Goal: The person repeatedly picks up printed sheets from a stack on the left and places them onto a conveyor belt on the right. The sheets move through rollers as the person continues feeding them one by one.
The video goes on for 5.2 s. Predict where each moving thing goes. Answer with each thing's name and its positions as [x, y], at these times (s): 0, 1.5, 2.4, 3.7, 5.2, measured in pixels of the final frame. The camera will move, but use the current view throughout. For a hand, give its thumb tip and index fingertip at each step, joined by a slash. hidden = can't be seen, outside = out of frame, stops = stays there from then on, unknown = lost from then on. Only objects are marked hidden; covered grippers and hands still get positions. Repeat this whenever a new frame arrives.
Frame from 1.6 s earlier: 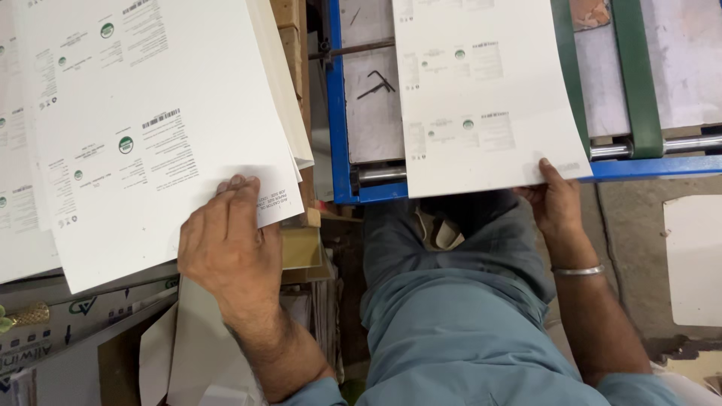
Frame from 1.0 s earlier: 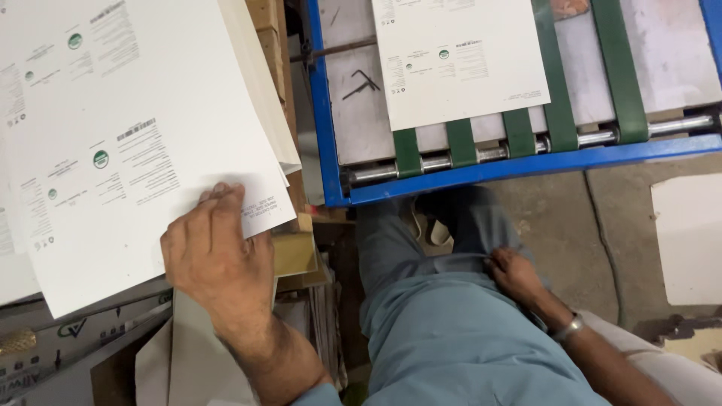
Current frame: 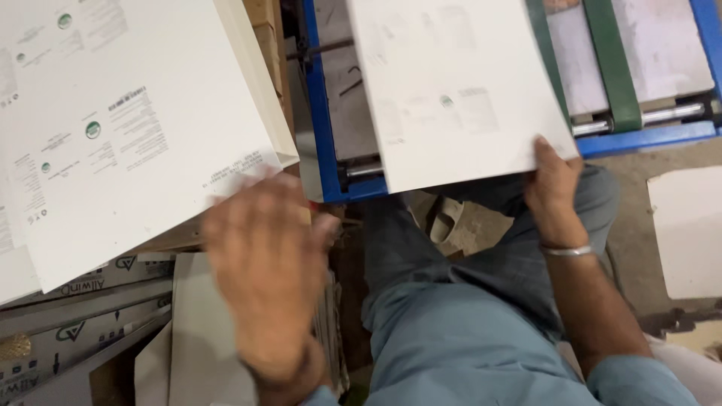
white printed sheet: [457, 79] [476, 25] hidden hidden hidden
white printed sheet: [130, 113] [244, 108] [485, 99] [463, 12] hidden
white printed sheet: hidden [61, 139] [123, 101] [283, 111] [471, 60]
white printed sheet: hidden hidden hidden [58, 155] [138, 102]
left hand: [333, 214]/[289, 175] [374, 222]/[365, 184] [238, 199]/[229, 183] [439, 235]/[409, 177] [247, 184]/[241, 177]
right hand: [539, 138]/[547, 124] [434, 215]/[409, 174] [554, 204]/[559, 190] [444, 176]/[426, 151] [543, 138]/[542, 131]

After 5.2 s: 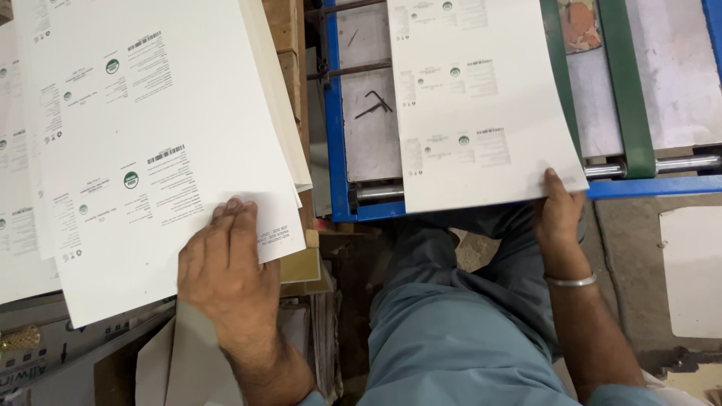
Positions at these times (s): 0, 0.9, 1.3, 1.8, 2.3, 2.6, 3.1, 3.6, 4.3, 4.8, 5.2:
white printed sheet: [479, 90] [496, 41] hidden hidden hidden hidden hidden hidden hidden hidden hidden
white printed sheet: [158, 141] [317, 130] [480, 85] [479, 123] [472, 83] [461, 62] [461, 62] hidden hidden hidden hidden
white printed sheet: hidden [108, 162] [139, 150] [137, 136] [144, 144] [129, 153] [267, 162] [477, 78] [476, 99] [457, 61] [457, 61]
white printed sheet: hidden hidden hidden hidden hidden hidden [80, 197] [138, 141] [138, 128] [135, 134] [251, 140]
left hand: [255, 212]/[250, 207] [396, 259]/[362, 216] [251, 209]/[239, 185] [226, 208]/[230, 193] [240, 221]/[242, 201] [198, 220]/[196, 186] [424, 274]/[396, 221] [245, 200]/[235, 175] [238, 196]/[238, 182] [226, 229]/[217, 198] [365, 231]/[355, 194]
right hand: [550, 169]/[549, 161] [482, 172]/[476, 151] [573, 151]/[585, 131] [566, 230]/[571, 215] [549, 162]/[545, 156] [508, 179]/[492, 173] [454, 187]/[440, 167] [568, 151]/[578, 134] [555, 195]/[562, 181] [513, 176]/[497, 173] [443, 227]/[416, 191]

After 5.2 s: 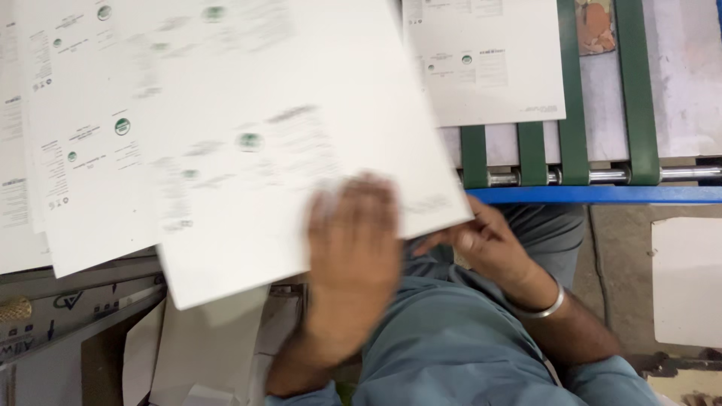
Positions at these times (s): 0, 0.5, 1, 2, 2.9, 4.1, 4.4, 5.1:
white printed sheet: [282, 124] [474, 90] [508, 121] [486, 62] hidden hidden hidden hidden
white printed sheet: [85, 135] [85, 135] [167, 93] [139, 125] [508, 83] [481, 57] [481, 57] hidden
white printed sheet: hidden hidden hidden [265, 136] [130, 107] [142, 127] [157, 145] [493, 68]
white printed sheet: hidden hidden hidden hidden hidden hidden [31, 180] [126, 130]
left hand: [385, 227]/[379, 188] [282, 195]/[261, 163] [268, 168]/[264, 154] [192, 195]/[188, 155] [295, 181]/[273, 148] [264, 196]/[249, 185] [282, 195]/[273, 191] [245, 178]/[235, 151]
right hand: [462, 230]/[436, 192] [560, 151]/[567, 135] [574, 234]/[577, 224] [504, 183]/[487, 175] [588, 163]/[601, 143] [543, 168]/[531, 164] [504, 180]/[482, 165] [576, 138]/[592, 123]

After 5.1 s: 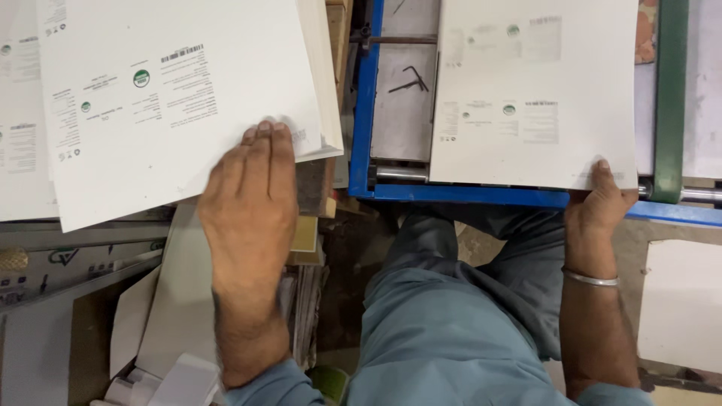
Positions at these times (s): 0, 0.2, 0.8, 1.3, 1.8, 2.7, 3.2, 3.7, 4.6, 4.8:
white printed sheet: [536, 81] [543, 94] [558, 100] [553, 52] [553, 52] hidden hidden hidden hidden hidden
white printed sheet: [180, 90] [191, 78] [215, 51] [171, 54] [363, 105] [529, 124] [533, 93] [516, 61] hidden hidden
white printed sheet: hidden hidden hidden [296, 75] [296, 75] [200, 53] [211, 50] [163, 78] [541, 76] [535, 97]
white printed sheet: hidden hidden hidden hidden hidden hidden hidden [295, 84] [221, 68] [233, 60]
left hand: [279, 157]/[275, 128] [289, 151]/[287, 145] [274, 149]/[284, 145] [218, 140]/[217, 110] [468, 257]/[455, 200] [281, 153]/[281, 130] [288, 148]/[292, 131] [234, 165]/[230, 125] [307, 140]/[299, 121] [308, 139]/[299, 127]
right hand: [599, 163]/[615, 150] [598, 199]/[610, 185] [586, 211]/[594, 203] [539, 193]/[525, 186] [509, 179]/[494, 161] [593, 242]/[599, 231] [592, 186]/[593, 178] [510, 182]/[492, 172] [609, 172]/[623, 156] [599, 215]/[602, 208]

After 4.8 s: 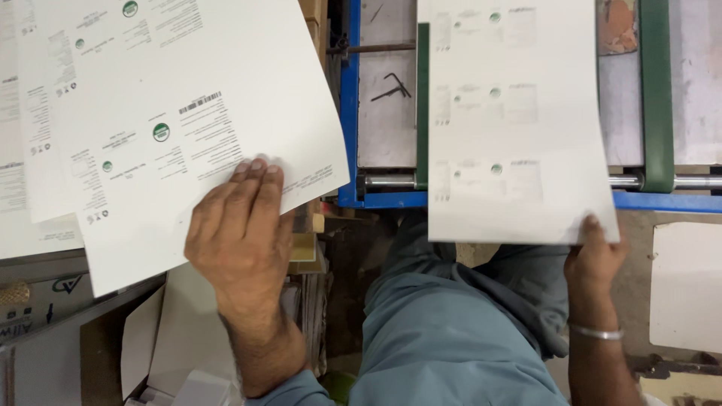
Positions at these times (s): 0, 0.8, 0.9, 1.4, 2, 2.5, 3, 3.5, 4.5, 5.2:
white printed sheet: [517, 113] [516, 88] [513, 85] [513, 85] hidden hidden hidden hidden hidden hidden
white printed sheet: [197, 118] [201, 112] [178, 122] [363, 130] [528, 103] [509, 128] [508, 97] [513, 71] hidden hidden
white printed sheet: hidden hidden hidden [105, 148] [137, 105] [171, 81] [187, 83] [165, 95] [530, 119] [524, 97]
white printed sheet: hidden hidden hidden hidden hidden hidden hidden [283, 124] [176, 77] [179, 82]
left hand: [287, 182]/[275, 171] [264, 198]/[270, 170] [231, 204]/[239, 164] [443, 258]/[414, 204] [247, 131]/[211, 104] [255, 149]/[255, 155] [264, 160]/[265, 163] [237, 209]/[242, 161] [265, 167]/[265, 158] [254, 174]/[262, 174]
right hand: [591, 215]/[594, 207] [549, 185]/[538, 180] [528, 191]/[515, 183] [499, 173]/[490, 142] [604, 203]/[613, 188] [574, 242]/[576, 235] [562, 185]/[550, 181] [503, 195]/[485, 180] [579, 230]/[585, 220] [562, 189]/[561, 182]

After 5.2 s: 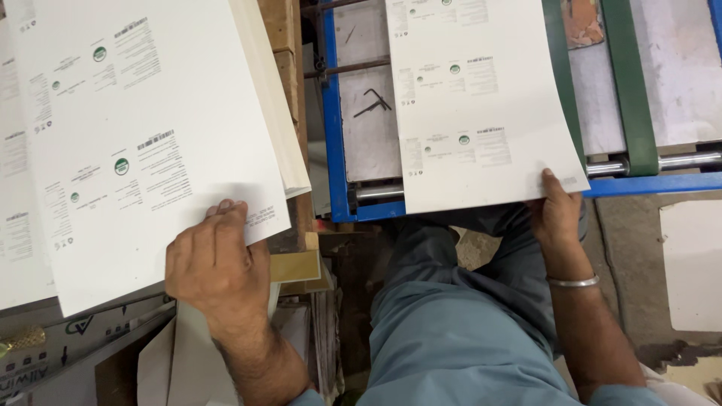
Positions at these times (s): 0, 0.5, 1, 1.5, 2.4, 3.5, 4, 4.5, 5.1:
white printed sheet: [479, 92] [476, 62] [476, 62] hidden hidden hidden hidden hidden hidden
white printed sheet: [147, 135] [166, 145] [411, 103] [498, 109] [473, 78] hidden hidden hidden hidden
white printed sheet: hidden hidden [124, 150] [132, 133] [142, 149] [486, 85] [480, 125] [476, 85] [453, 55]
white printed sheet: hidden hidden hidden hidden hidden [123, 166] [128, 127] [136, 131] [228, 136]
left hand: [233, 207]/[239, 206] [243, 239]/[242, 212] [336, 230]/[289, 198] [217, 216]/[202, 177] [236, 233]/[226, 194] [279, 186]/[259, 154] [259, 174]/[248, 162] [250, 190]/[246, 179] [324, 220]/[318, 180]
right hand: [547, 171]/[546, 164] [471, 203]/[453, 185] [523, 152]/[525, 132] [571, 207]/[578, 195] [505, 185]/[492, 182] [584, 160]/[590, 140] [571, 230]/[572, 217] [555, 158]/[554, 147] [456, 210]/[433, 185]

